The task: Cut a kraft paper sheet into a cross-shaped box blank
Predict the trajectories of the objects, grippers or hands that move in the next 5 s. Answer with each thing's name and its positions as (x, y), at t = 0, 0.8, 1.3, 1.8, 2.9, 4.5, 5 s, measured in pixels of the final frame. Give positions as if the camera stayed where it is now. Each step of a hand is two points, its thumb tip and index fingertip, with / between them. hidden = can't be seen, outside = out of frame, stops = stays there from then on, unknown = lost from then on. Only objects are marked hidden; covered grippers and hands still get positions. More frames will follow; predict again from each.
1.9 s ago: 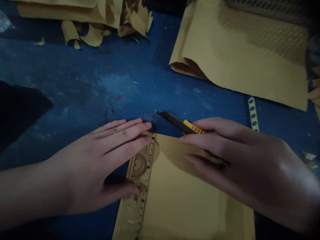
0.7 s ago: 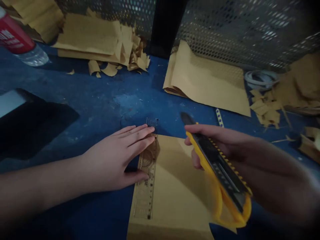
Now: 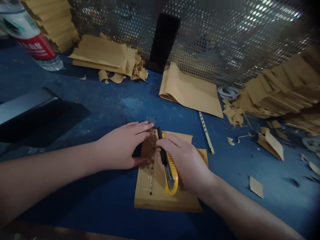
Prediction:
yellow utility knife: (166, 163) (160, 176) (161, 187) (162, 191) (186, 140) (176, 140) (180, 138)
clear plastic ruler: (147, 157) (149, 159) (150, 157) (150, 156) (137, 149) (137, 168) (137, 168)
small kraft paper offcut: hidden hidden hidden hidden (150, 136) (136, 79) (151, 86)
left hand: (150, 161)/(153, 134) (149, 158)/(153, 133) (149, 159)/(154, 132) (150, 159)/(154, 132) (146, 146)/(152, 139) (138, 85)/(134, 76) (158, 107)/(156, 98)
right hand: (162, 154)/(156, 150) (167, 165)/(155, 164) (168, 170)/(156, 170) (167, 172)/(153, 169) (177, 134)/(173, 128) (165, 138)/(164, 127) (171, 129)/(170, 119)

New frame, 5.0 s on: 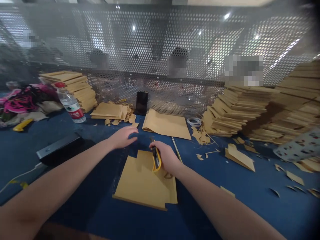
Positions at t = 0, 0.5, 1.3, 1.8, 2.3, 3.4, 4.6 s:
clear plastic ruler: (119, 172) (119, 172) (119, 172) (122, 155) (136, 167) (134, 172) (135, 179)
notched kraft paper sheet: (146, 180) (155, 159) (152, 147) stops
left hand: (140, 137)/(139, 131) (142, 151)/(141, 145) (131, 151)/(133, 141) (130, 141)/(132, 134) (142, 155)/(144, 147) (135, 172)/(135, 161) (129, 184)/(138, 160)

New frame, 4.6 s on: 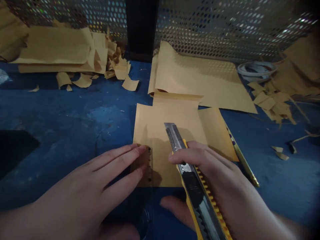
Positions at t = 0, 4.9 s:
left hand: (131, 222)/(143, 172) (137, 220)/(153, 169)

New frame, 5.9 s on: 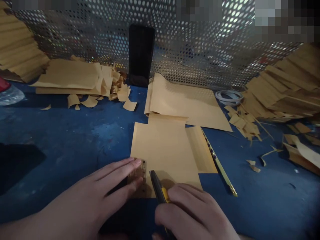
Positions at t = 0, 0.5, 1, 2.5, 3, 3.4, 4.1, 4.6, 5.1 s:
yellow utility knife: hidden (163, 197) (162, 199) (161, 201) (160, 204) (154, 216) (181, 224) (178, 226) (178, 227)
clear plastic ruler: (134, 203) (136, 207) (136, 209) (136, 211) (137, 211) (135, 216) (134, 219) (103, 173) (98, 165)
left hand: (114, 217)/(140, 182) (120, 221)/(143, 183) (121, 225)/(144, 183) (131, 230)/(144, 181) (126, 229)/(142, 183) (130, 220)/(142, 185) outside/(141, 184) (115, 179)/(107, 169) (114, 200)/(130, 197)

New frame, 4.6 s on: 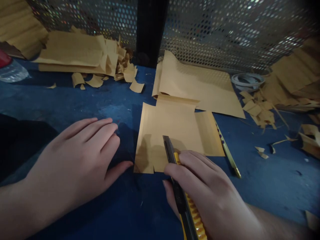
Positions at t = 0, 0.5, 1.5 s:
yellow utility knife: (183, 197) (183, 198) (189, 192)
clear plastic ruler: (113, 150) (108, 142) (108, 160)
left hand: (124, 156)/(116, 147) (124, 173)/(138, 172) (132, 183)/(148, 166)

